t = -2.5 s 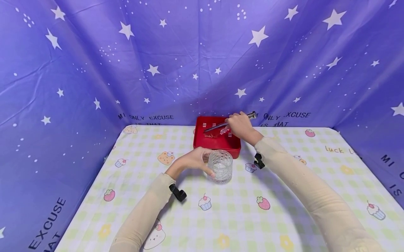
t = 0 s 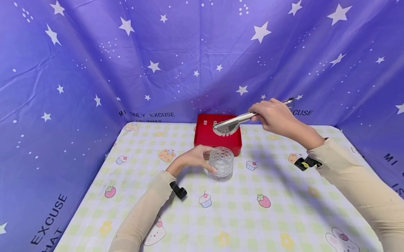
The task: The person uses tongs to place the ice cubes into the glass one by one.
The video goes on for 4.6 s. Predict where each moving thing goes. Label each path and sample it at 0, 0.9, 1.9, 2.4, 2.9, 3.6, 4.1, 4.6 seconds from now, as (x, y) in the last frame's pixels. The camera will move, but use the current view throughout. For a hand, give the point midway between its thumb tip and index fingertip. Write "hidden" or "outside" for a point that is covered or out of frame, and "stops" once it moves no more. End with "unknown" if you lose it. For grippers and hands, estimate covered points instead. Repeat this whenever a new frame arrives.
metal tongs: (249, 116) (245, 124) (244, 127) (243, 126) (242, 112) (233, 105) (225, 108) (223, 111)
right hand: (256, 117) (250, 124) (249, 128) (249, 126) (247, 111) (239, 105) (232, 108) (228, 111)

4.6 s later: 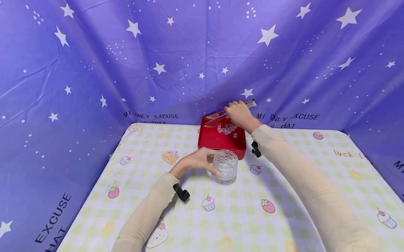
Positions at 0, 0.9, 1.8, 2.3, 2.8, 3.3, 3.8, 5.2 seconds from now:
metal tongs: (227, 113) (227, 115) (227, 119) (226, 120) (227, 121) (230, 119) (236, 114) (260, 115)
right hand: (233, 114) (232, 116) (232, 122) (232, 124) (236, 123) (240, 119) (244, 115) (268, 115)

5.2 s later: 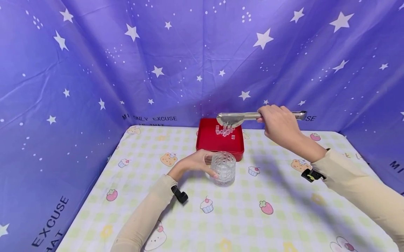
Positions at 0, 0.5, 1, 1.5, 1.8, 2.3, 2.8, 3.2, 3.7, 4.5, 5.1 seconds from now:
metal tongs: (256, 116) (252, 128) (247, 134) (248, 138) (247, 139) (248, 139) (244, 121) (240, 115) (235, 117) (232, 120) (230, 122)
right hand: (264, 116) (260, 128) (255, 133) (255, 138) (255, 139) (256, 138) (253, 120) (250, 116) (243, 118) (241, 119) (238, 121)

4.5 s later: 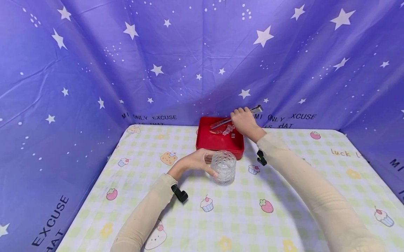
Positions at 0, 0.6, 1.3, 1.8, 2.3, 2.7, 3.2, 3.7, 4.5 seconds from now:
metal tongs: (232, 119) (230, 121) (232, 123) (233, 122) (234, 119) (240, 110) (252, 102) (252, 111) (249, 126)
right hand: (241, 118) (238, 120) (241, 121) (243, 122) (243, 119) (248, 111) (259, 105) (261, 114) (257, 127)

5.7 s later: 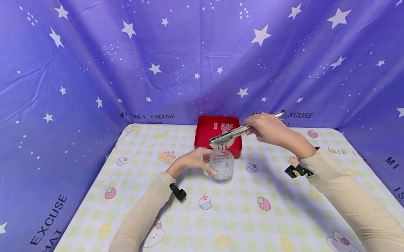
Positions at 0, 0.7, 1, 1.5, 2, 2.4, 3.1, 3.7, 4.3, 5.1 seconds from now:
metal tongs: (244, 129) (243, 116) (241, 109) (236, 109) (233, 112) (232, 114) (230, 116) stops
right hand: (252, 131) (251, 117) (248, 111) (243, 110) (240, 114) (239, 116) (237, 117) (237, 120) stops

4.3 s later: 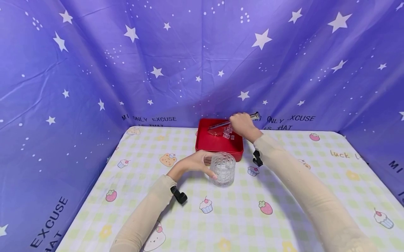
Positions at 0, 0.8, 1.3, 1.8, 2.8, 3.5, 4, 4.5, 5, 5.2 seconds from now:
metal tongs: (230, 122) (231, 122) (232, 116) (242, 105) (251, 127) (246, 142) (244, 145) (247, 139) (256, 121) (256, 112)
right hand: (240, 123) (241, 122) (241, 116) (252, 106) (260, 126) (256, 141) (254, 143) (255, 139) (262, 117) (262, 107)

